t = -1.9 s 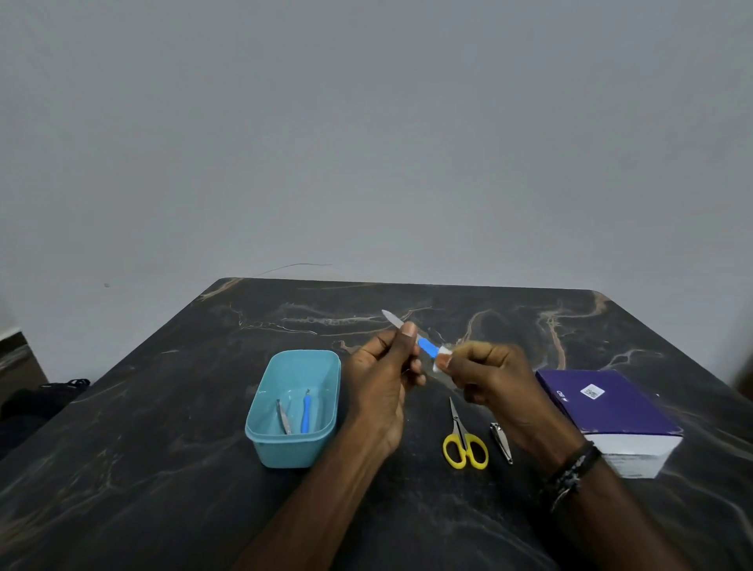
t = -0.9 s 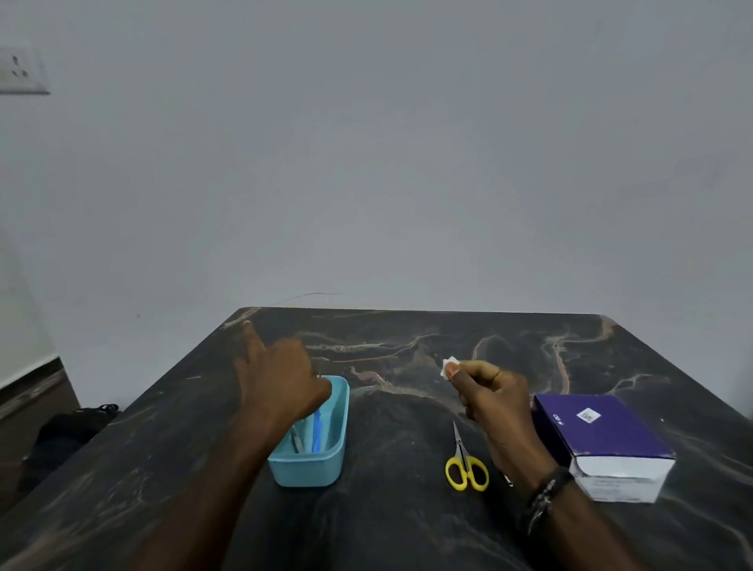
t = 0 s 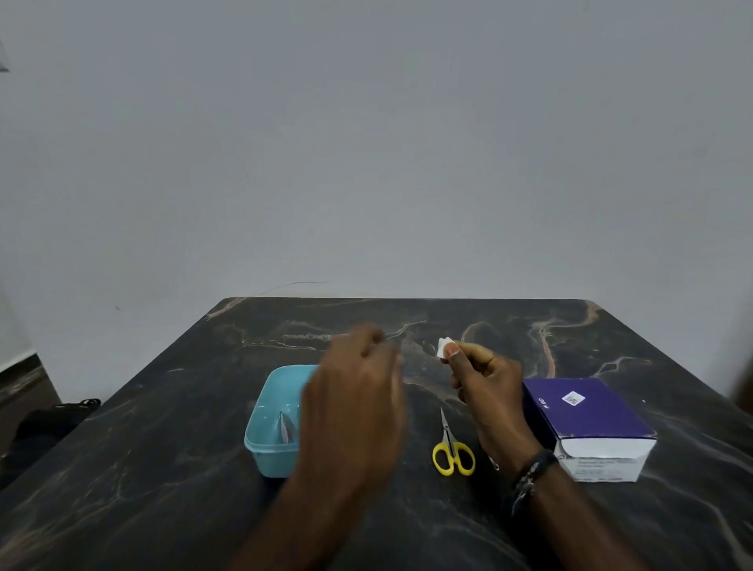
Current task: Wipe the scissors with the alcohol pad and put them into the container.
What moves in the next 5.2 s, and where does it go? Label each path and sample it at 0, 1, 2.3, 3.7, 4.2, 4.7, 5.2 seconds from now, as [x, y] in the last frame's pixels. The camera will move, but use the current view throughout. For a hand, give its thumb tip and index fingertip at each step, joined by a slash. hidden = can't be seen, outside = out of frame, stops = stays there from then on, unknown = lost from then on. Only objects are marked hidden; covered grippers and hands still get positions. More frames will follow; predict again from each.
white alcohol pad: [445, 347] [445, 348] [406, 378] [436, 353] [427, 358] [429, 359] [434, 354]
yellow-handled scissors: [449, 445] [427, 382] [386, 351] [395, 355] [404, 357] [410, 360] [410, 360]
left hand: [397, 370]/[402, 366] [419, 374]/[419, 388] [390, 345]/[389, 338] [405, 360]/[385, 324] [414, 365]/[389, 325] [421, 365]/[392, 327] [420, 366]/[399, 328]
right hand: [450, 345]/[442, 346] [447, 345]/[443, 346] [408, 375]/[404, 386] [443, 353]/[437, 349] [433, 360]/[425, 359] [423, 360]/[417, 371] [427, 357]/[422, 369]

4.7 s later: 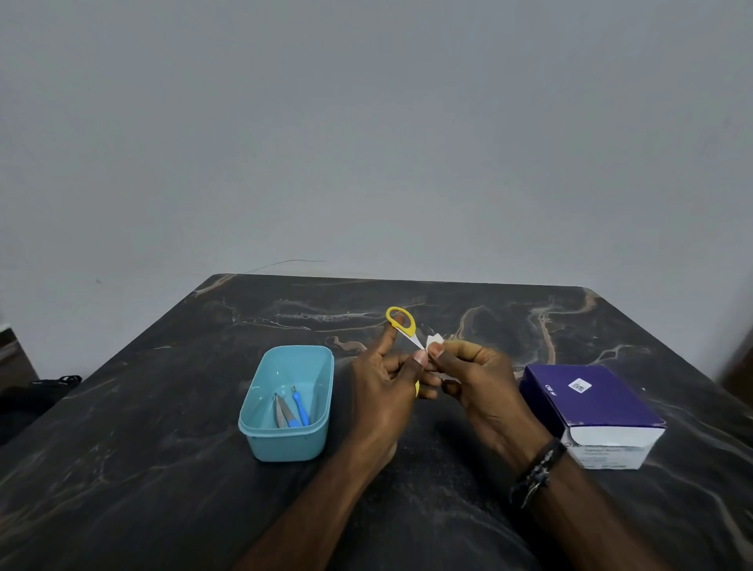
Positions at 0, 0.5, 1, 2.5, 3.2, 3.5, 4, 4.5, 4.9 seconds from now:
white alcohol pad: [434, 343] [440, 338] [445, 337] [430, 348] [426, 353] [425, 356] [420, 363] [416, 376] [418, 378]
yellow-handled scissors: [415, 343] [416, 342] [418, 343] [404, 335] [407, 338] [408, 338] [410, 340] [405, 340] [394, 335]
left hand: [428, 349]/[397, 308] [427, 350]/[406, 310] [425, 350]/[401, 308] [406, 339]/[422, 334] [408, 345]/[419, 343] [408, 345]/[419, 341] [410, 347]/[420, 347] [405, 346]/[419, 345] [395, 339]/[404, 331]
right hand: [429, 344]/[421, 355] [433, 340]/[427, 352] [436, 333]/[427, 352] [435, 345]/[426, 354] [435, 350]/[421, 358] [432, 349]/[421, 359] [422, 356]/[418, 372] [415, 368]/[413, 384] [417, 369]/[413, 384]

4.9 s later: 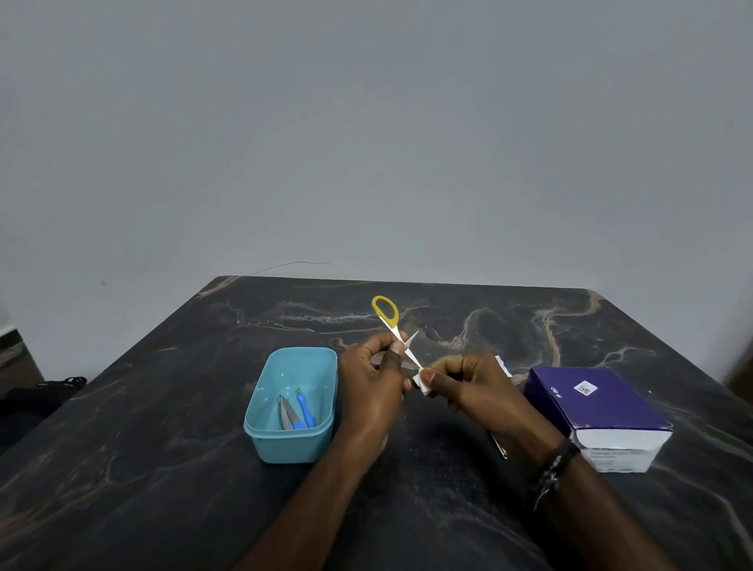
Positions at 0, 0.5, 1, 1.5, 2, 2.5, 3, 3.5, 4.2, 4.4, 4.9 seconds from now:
white alcohol pad: [422, 380] [427, 363] [424, 371] [422, 375] [420, 375] [457, 341] [446, 347] [445, 350] [428, 359] [433, 361] [443, 354]
yellow-handled scissors: [399, 337] [410, 342] [415, 346] [411, 344] [403, 337] [414, 344] [435, 354] [439, 357] [434, 355] [439, 357] [443, 367]
left hand: [400, 341]/[409, 333] [410, 347]/[420, 338] [415, 352]/[430, 352] [413, 350]/[425, 348] [402, 344]/[419, 339] [419, 354]/[419, 343] [437, 374]/[442, 336] [435, 376]/[432, 322] [436, 371]/[438, 330] [438, 375]/[434, 328] [436, 380]/[435, 330]
right hand: [421, 371]/[418, 386] [431, 358]/[424, 370] [423, 363]/[419, 381] [422, 367]/[417, 383] [422, 366]/[414, 378] [461, 335]/[457, 333] [453, 339]/[446, 336] [447, 344]/[442, 346] [433, 356]/[423, 360] [434, 360]/[431, 368] [439, 355]/[437, 362]

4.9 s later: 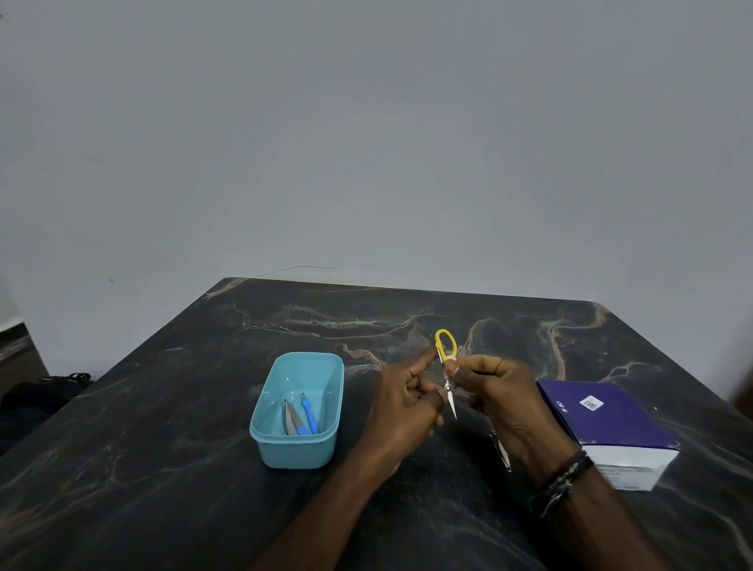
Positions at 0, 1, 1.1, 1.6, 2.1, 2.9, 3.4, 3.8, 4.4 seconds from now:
white alcohol pad: [449, 364] [463, 353] [459, 354] [468, 348] [459, 354] [463, 351] [453, 359] [439, 376] [433, 381]
yellow-handled scissors: [448, 377] [455, 391] [453, 387] [455, 378] [420, 352] [415, 355] [407, 352] [414, 355] [414, 356]
left hand: [441, 390]/[441, 340] [447, 407]/[460, 351] [445, 404]/[459, 349] [451, 396]/[438, 354] [431, 356]/[421, 347] [421, 354]/[418, 356] [412, 347]/[407, 340] [419, 351]/[381, 319] [415, 355]/[409, 347]
right hand: [445, 365]/[443, 372] [460, 353]/[453, 358] [456, 355]/[450, 361] [465, 344]/[460, 354] [458, 349]/[453, 355] [461, 349]/[455, 353] [452, 360]/[447, 369] [436, 376]/[434, 382] [431, 383]/[430, 386]

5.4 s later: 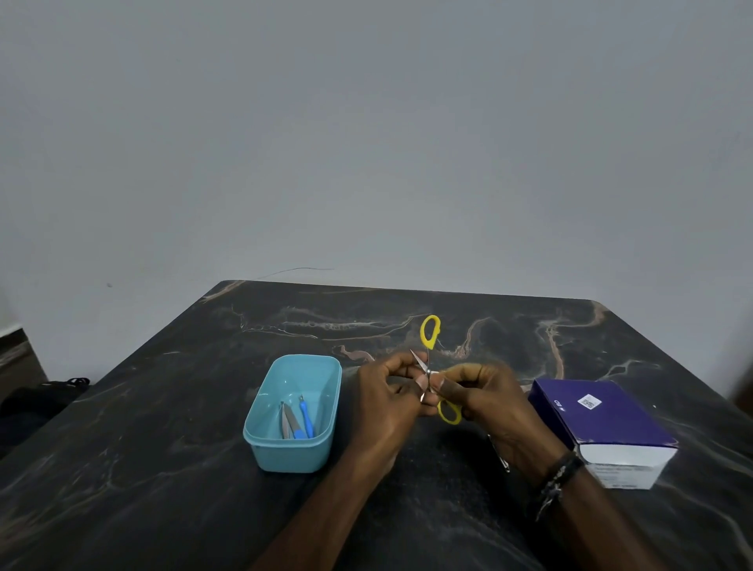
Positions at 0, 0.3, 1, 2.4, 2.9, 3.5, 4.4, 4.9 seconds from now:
white alcohol pad: [433, 378] [442, 366] [439, 363] [457, 354] [476, 343] [437, 368] [424, 384] [442, 366]
yellow-handled scissors: [432, 370] [432, 369] [441, 378] [447, 389] [449, 396] [398, 362] [408, 351] [423, 363]
left hand: [426, 377]/[432, 367] [422, 377]/[431, 360] [432, 382]/[430, 364] [434, 390]/[437, 371] [437, 394]/[442, 374] [386, 349]/[369, 334] [423, 357]/[432, 341] [442, 361]/[451, 355]
right hand: [432, 379]/[430, 386] [444, 360]/[438, 367] [440, 365]/[431, 367] [450, 356]/[445, 367] [468, 341]/[458, 352] [429, 373]/[424, 384] [418, 387]/[418, 399] [435, 370]/[434, 382]

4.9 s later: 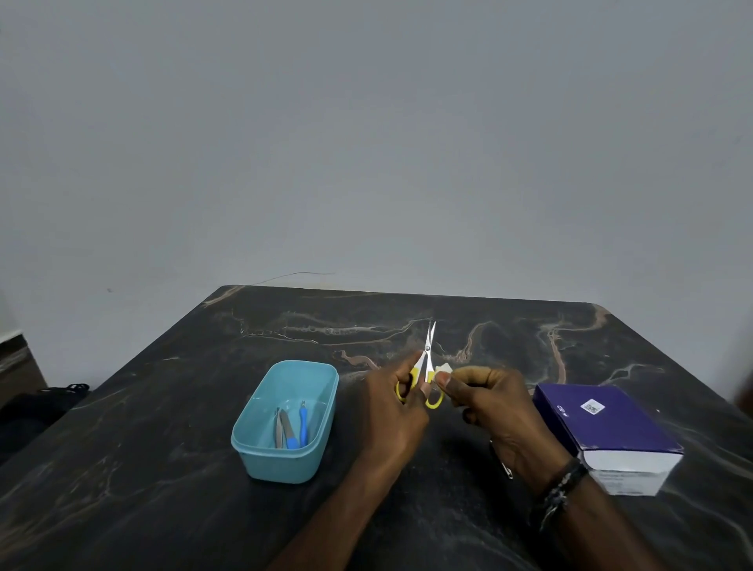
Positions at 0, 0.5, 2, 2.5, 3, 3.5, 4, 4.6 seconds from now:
white alcohol pad: [444, 371] [448, 368] [463, 356] [463, 354] [474, 350] [441, 371] [437, 376] [426, 392]
yellow-handled scissors: [424, 369] [440, 379] [450, 396] [449, 394] [444, 386] [400, 353] [399, 356] [405, 368]
left hand: [443, 366]/[452, 361] [450, 381]/[436, 350] [454, 408]/[454, 375] [454, 406]/[456, 370] [446, 396]/[440, 361] [388, 345]/[369, 329] [388, 345]/[382, 331] [394, 349]/[380, 326]
right hand: [436, 375]/[435, 387] [443, 370]/[440, 382] [456, 356]/[455, 371] [457, 354]/[454, 367] [468, 347]/[461, 360] [435, 371]/[428, 383] [430, 377]/[425, 392] [420, 391]/[421, 410]

